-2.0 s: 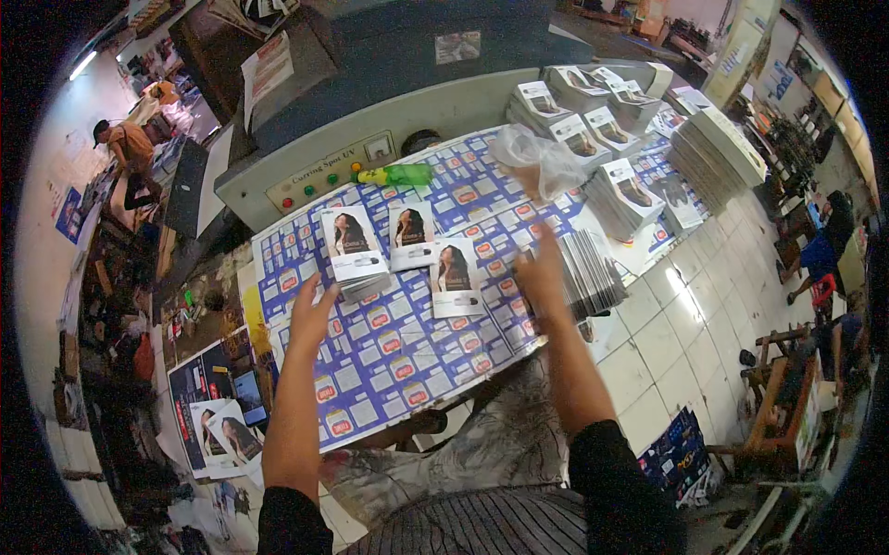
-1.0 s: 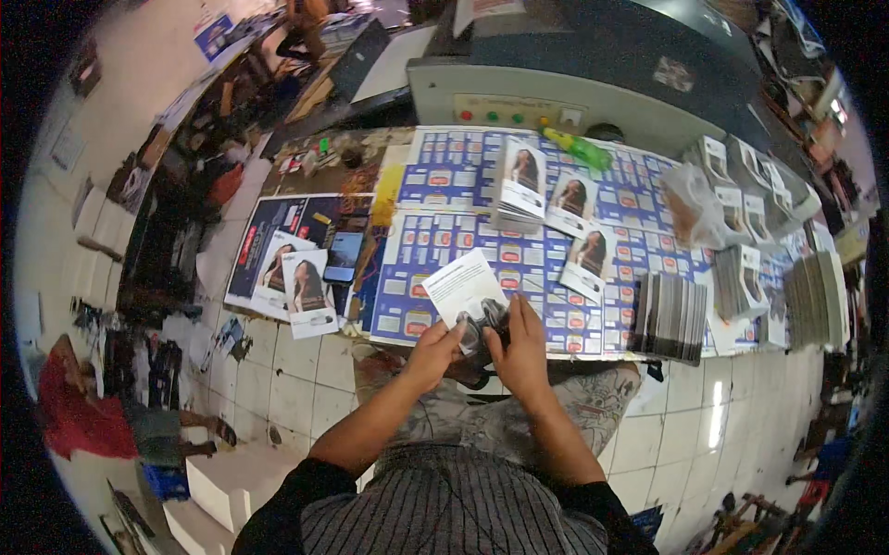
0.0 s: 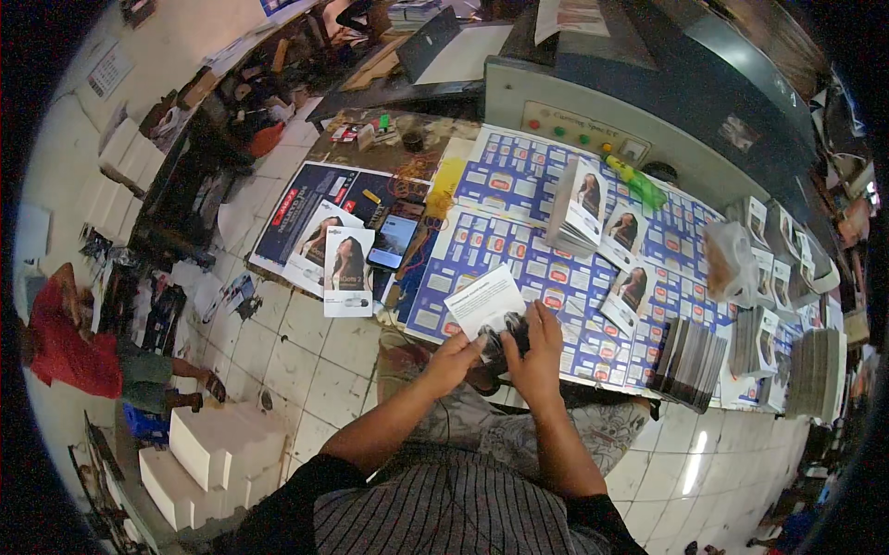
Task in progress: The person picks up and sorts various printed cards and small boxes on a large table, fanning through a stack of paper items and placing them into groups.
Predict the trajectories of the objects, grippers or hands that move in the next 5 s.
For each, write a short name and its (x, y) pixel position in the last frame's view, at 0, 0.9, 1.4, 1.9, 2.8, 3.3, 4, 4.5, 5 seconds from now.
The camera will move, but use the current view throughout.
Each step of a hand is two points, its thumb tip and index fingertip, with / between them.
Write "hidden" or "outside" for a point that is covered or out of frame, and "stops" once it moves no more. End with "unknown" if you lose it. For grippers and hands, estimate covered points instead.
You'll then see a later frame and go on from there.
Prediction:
folded brochure with woman on cover: (489, 314) (483, 303) (512, 310) (526, 310) (498, 303) stops
small clear creasing tool: hidden hidden hidden hidden hidden hidden (590, 331) (549, 297) (539, 297)
left hand: (484, 334)/(494, 327) (471, 333)/(480, 321) (482, 293)/(472, 267) (518, 329)/(526, 297) (473, 310)/(481, 280) (469, 335)/(482, 288) stops
right hand: (507, 334)/(535, 303) (494, 347)/(498, 326) (550, 316)/(558, 309) (561, 315)/(554, 306) (486, 327)/(496, 294) (488, 329)/(499, 295) (581, 338)/(596, 316) (547, 313)/(542, 289) (548, 311)/(540, 287)

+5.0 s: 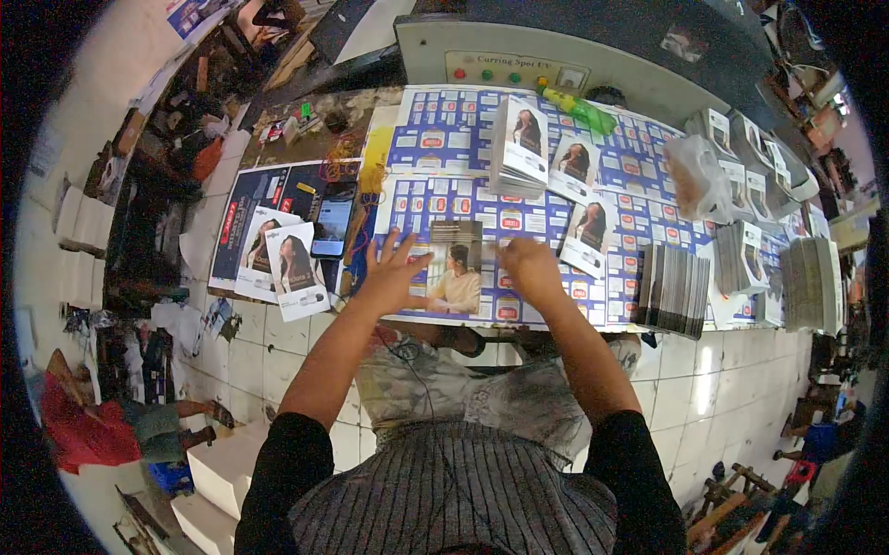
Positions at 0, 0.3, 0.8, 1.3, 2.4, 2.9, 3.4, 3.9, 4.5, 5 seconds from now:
folded brochure with woman on cover: (454, 266) (451, 265) (460, 249) (599, 228) stops
folded brochure with woman on cover: hidden hidden hidden hidden (431, 268) (454, 281) (464, 280) (462, 264) (454, 267) (441, 268)
small clear creasing tool: (497, 250) (527, 257) hidden hidden hidden hidden hidden hidden hidden hidden
left hand: (429, 303)/(430, 253) (430, 302)/(430, 254) (428, 310)/(419, 260) (419, 312)/(416, 263) (422, 291)/(438, 282) (443, 302)/(459, 294) (395, 293)/(433, 265) (442, 282)/(453, 253) (449, 289)/(454, 258) (418, 285)/(419, 255)
right hand: (511, 262)/(496, 239) (524, 281)/(516, 257) (478, 273)/(485, 262) (638, 235)/(665, 232) (453, 302)/(474, 265) (470, 300)/(493, 260) (477, 292)/(473, 283) (495, 264)/(507, 249) (471, 288)/(466, 260) (445, 294)/(437, 264)

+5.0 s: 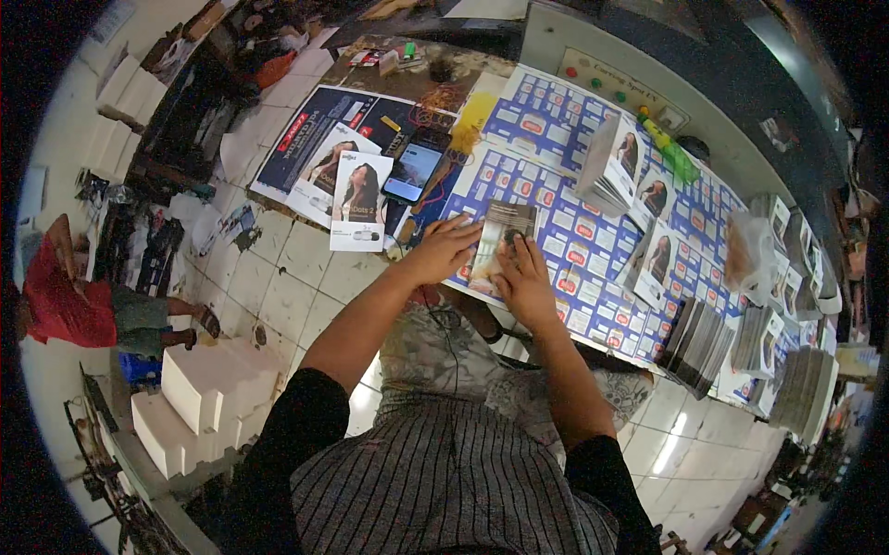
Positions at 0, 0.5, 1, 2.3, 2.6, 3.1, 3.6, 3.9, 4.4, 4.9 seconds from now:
folded brochure with woman on cover: (501, 248) (503, 248) (503, 249) (501, 252) (501, 253) (508, 249) (616, 238) (657, 268) (667, 275) (667, 275)
folded brochure with woman on cover: hidden hidden hidden hidden hidden hidden hidden hidden (719, 349) (534, 262)
small clear creasing tool: hidden hidden hidden (541, 226) (532, 220) (554, 250) hidden hidden hidden hidden
right hand: (497, 275)/(501, 243) (504, 276)/(508, 240) (501, 274)/(507, 242) (545, 241)/(537, 218) (550, 232)/(533, 213) (544, 272)/(550, 243) (593, 266)/(607, 238) (633, 266)/(658, 255) (704, 368)/(715, 359) (546, 281)/(589, 251)

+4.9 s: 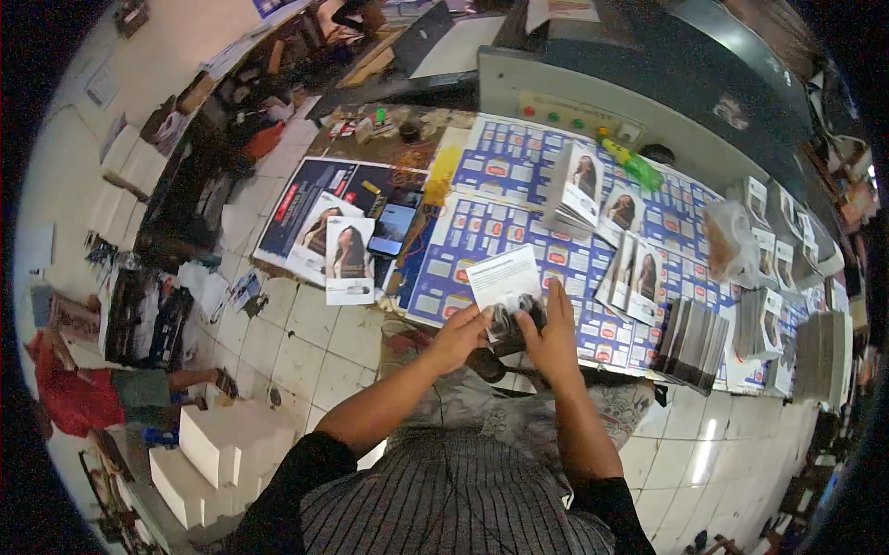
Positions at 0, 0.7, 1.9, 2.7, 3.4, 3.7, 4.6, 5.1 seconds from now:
folded brochure with woman on cover: (508, 296) (487, 294) (472, 284) (465, 280) (467, 283) (468, 283) (471, 284) (476, 285)
small clear creasing tool: hidden hidden hidden hidden hidden hidden (538, 292) (519, 257)
left hand: (489, 307)/(501, 301) (461, 287)/(449, 265) (453, 294)/(458, 267) unknown
right hand: (520, 311)/(556, 275) (523, 296)/(525, 287) (487, 307)/(487, 277) (471, 312)/(475, 281) (469, 312)/(475, 282) (467, 311)/(475, 277) (539, 297)/(555, 271) (526, 267)/(520, 248)

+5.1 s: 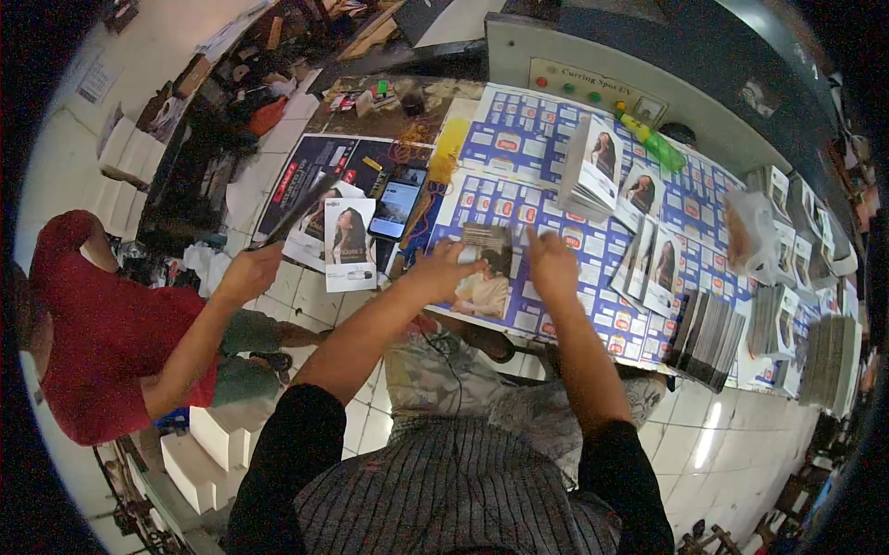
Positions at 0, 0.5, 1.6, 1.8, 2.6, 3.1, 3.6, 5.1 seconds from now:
folded brochure with woman on cover: (483, 271) (482, 272) (671, 272) stops
folded brochure with woman on cover: hidden hidden hidden hidden hidden hidden (568, 269) (516, 276)
small clear creasing tool: (529, 237) (531, 311) hidden hidden hidden hidden hidden hidden
left hand: (455, 304)/(484, 261) (461, 310)/(481, 263) (496, 281)/(495, 244) (481, 272)/(476, 239) (484, 272)/(480, 242) (475, 268)/(473, 237) (550, 304)/(556, 284) (506, 297)/(521, 269)
right hand: (537, 248)/(531, 227) (536, 327)/(519, 304) (652, 269)/(666, 261) (658, 268)/(669, 263) (623, 279)/(631, 264) (734, 330)/(749, 338) (584, 324)/(594, 294) (556, 278)/(552, 273)

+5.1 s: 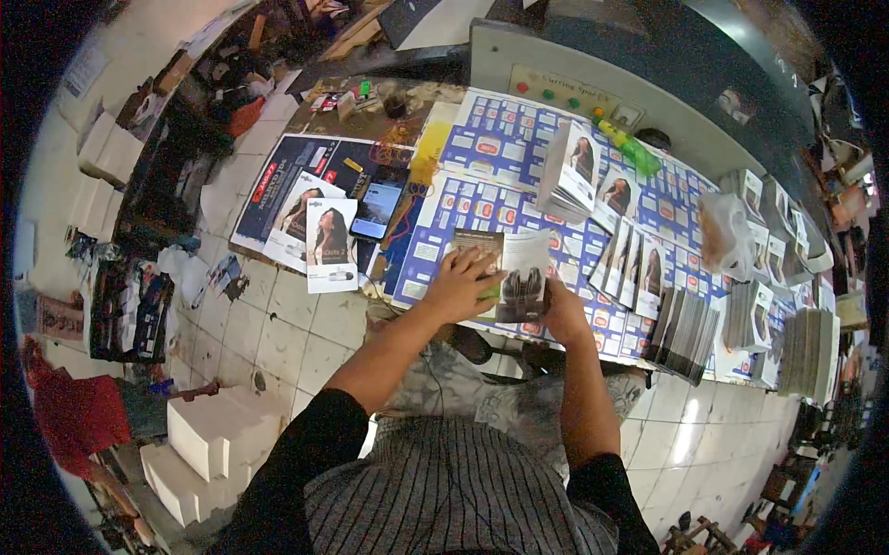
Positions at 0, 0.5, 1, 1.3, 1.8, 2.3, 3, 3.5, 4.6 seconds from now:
folded brochure with woman on cover: (500, 276) (477, 273) (477, 273) (476, 274) (474, 274) (475, 273) (473, 274) (477, 274) (647, 277)
left hand: (490, 297)/(506, 270) (447, 279)/(453, 254) (451, 302)/(457, 255) (453, 309)/(456, 259) (449, 310)/(455, 260) (448, 309)/(454, 259) (451, 315)/(471, 266) (455, 314)/(472, 268) (619, 263)/(598, 240)
right hand: (540, 278)/(536, 274) (483, 293)/(487, 261) (471, 297)/(481, 262) (471, 297)/(480, 263) (470, 297)/(479, 262) (473, 293)/(478, 262) (519, 307)/(507, 278) (532, 290)/(515, 269) (658, 285)/(665, 277)

